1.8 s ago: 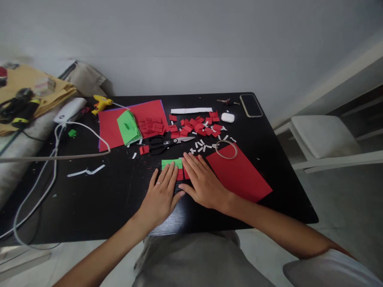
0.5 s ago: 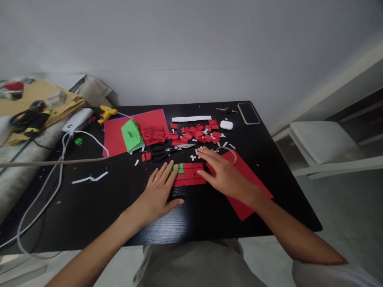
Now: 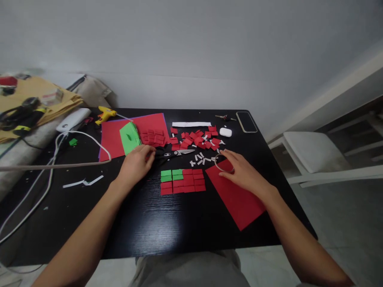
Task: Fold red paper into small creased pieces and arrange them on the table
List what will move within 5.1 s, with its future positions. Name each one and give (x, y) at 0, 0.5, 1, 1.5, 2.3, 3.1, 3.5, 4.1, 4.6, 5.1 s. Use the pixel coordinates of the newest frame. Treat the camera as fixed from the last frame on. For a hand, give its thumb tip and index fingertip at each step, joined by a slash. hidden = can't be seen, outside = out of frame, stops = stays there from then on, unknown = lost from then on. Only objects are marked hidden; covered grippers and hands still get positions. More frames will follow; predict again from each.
red paper sheet: (237, 195) (237, 195) (237, 195) (237, 195) (237, 195) (229, 188) (229, 189) (226, 189) stops
thin tape roll: (226, 162) (214, 159) (214, 158) (234, 146) (243, 161) stops
green and red folded paper block: (172, 181) (172, 181) (172, 181) (172, 181) (176, 183) (173, 180) (174, 182) (171, 176) (193, 181) (189, 182)
red folded paper block: (194, 180) (194, 180) (194, 180) (194, 180) (194, 180) (194, 180) (194, 180) (194, 180) (196, 190) (190, 191)
left hand: (154, 152)/(156, 153) (161, 158)/(161, 157) (161, 158)/(160, 156) (161, 158)/(161, 152) (185, 196)/(192, 168) (179, 188)/(186, 166) (179, 195)/(185, 167) (176, 185)/(180, 160) (195, 197)/(205, 165) (189, 194)/(195, 169)
right hand: (220, 171)/(219, 151) (214, 161)/(210, 144) (218, 153)/(212, 144) (242, 140)/(232, 132) (224, 175)/(224, 165) (213, 189)/(216, 167) (213, 188)/(215, 168) (208, 187)/(212, 169) (203, 186)/(197, 179) (211, 177)/(205, 170)

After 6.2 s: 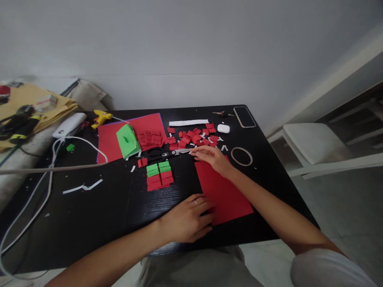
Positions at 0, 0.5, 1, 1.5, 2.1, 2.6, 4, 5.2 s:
red paper sheet: (223, 191) (217, 201) (218, 205) (214, 203) (213, 204) (205, 155) (182, 126) (175, 137)
left hand: (212, 229)/(216, 217) (217, 249)/(220, 220) (215, 241)/(212, 227) (215, 241)/(214, 222) (215, 236)/(212, 222) (160, 167)/(150, 154) (162, 127)/(161, 131) (190, 143)/(176, 131)
right hand: (195, 154)/(191, 152) (207, 158)/(204, 155) (208, 154)/(206, 150) (216, 178)/(212, 163) (213, 176)/(211, 166) (232, 129)/(227, 117) (199, 123)/(204, 116) (193, 128)/(191, 129)

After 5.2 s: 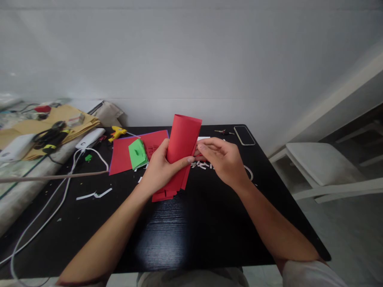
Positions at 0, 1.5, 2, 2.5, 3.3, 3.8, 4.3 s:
red paper sheet: (182, 151) (178, 182) (176, 181) (173, 188) (172, 195) (174, 187) (179, 193)
left hand: (194, 157)/(182, 146) (190, 154)/(182, 156) (189, 154)/(184, 155) (188, 160)/(182, 163) (192, 164)/(184, 167) (190, 157)/(186, 160) (172, 143)/(172, 151)
right hand: (197, 145)/(195, 146) (193, 154)/(195, 148) (193, 158)/(195, 152) (193, 165)/(193, 156) (192, 172)/(196, 162) (191, 165)/(193, 160) (196, 153)/(198, 158)

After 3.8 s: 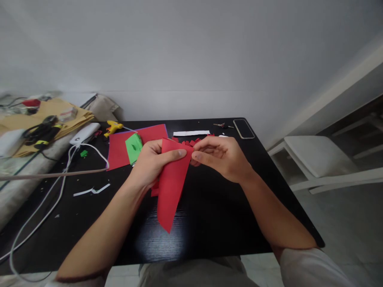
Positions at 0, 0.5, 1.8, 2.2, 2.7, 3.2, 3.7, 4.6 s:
red paper sheet: (173, 181) (178, 187) (183, 191) (187, 138) (195, 173) (202, 174) (202, 174) (205, 178)
left hand: (189, 151)/(185, 154) (170, 137)/(170, 144) (195, 158)/(189, 164) (161, 134)/(158, 137) (187, 151)/(183, 155) (194, 163)/(184, 168) (191, 161)/(187, 163) (192, 160)/(189, 162)
right hand: (190, 159)/(192, 154) (196, 146)/(197, 151) (193, 144)/(196, 150) (226, 123)/(227, 128) (183, 166)/(183, 146) (187, 157)/(192, 145) (190, 155)/(196, 148) (189, 153)/(194, 147)

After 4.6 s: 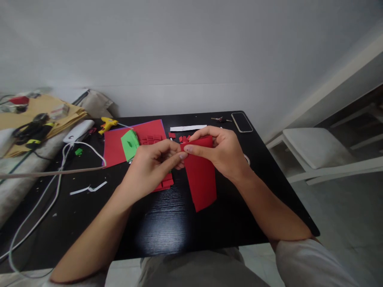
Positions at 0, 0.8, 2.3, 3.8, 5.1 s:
red paper sheet: (200, 173) (205, 185) (195, 168) (179, 159) (181, 161)
left hand: (187, 155)/(184, 157) (182, 159)/(184, 153) (171, 147)/(169, 156) (152, 129)/(151, 134) (156, 120)/(162, 135)
right hand: (183, 148)/(189, 141) (185, 158)/(188, 145) (198, 134)/(201, 128) (193, 151)/(195, 154) (181, 152)/(178, 145)

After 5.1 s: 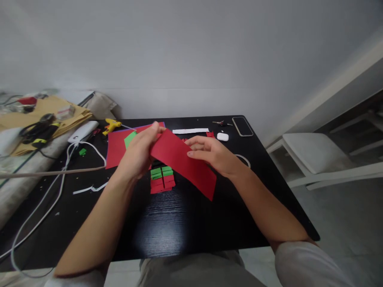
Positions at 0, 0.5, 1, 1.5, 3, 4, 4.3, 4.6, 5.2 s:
red paper sheet: (184, 162) (191, 150) (194, 152) (189, 137) (193, 204) (189, 205) (189, 204) (188, 204) (193, 204)
left hand: (162, 123)/(167, 137) (191, 150)/(185, 159) (173, 144)/(180, 143) (171, 141)/(171, 137) (182, 217)/(193, 198) (173, 218)/(169, 198) (175, 217)/(169, 199) (174, 218)/(168, 198) (177, 216)/(176, 197)
right hand: (184, 154)/(182, 147) (191, 140)/(190, 134) (196, 142)/(194, 145) (198, 130)/(197, 126) (198, 211)/(188, 197) (213, 205)/(207, 193) (196, 209)/(181, 198) (198, 207)/(189, 197) (217, 201)/(208, 191)

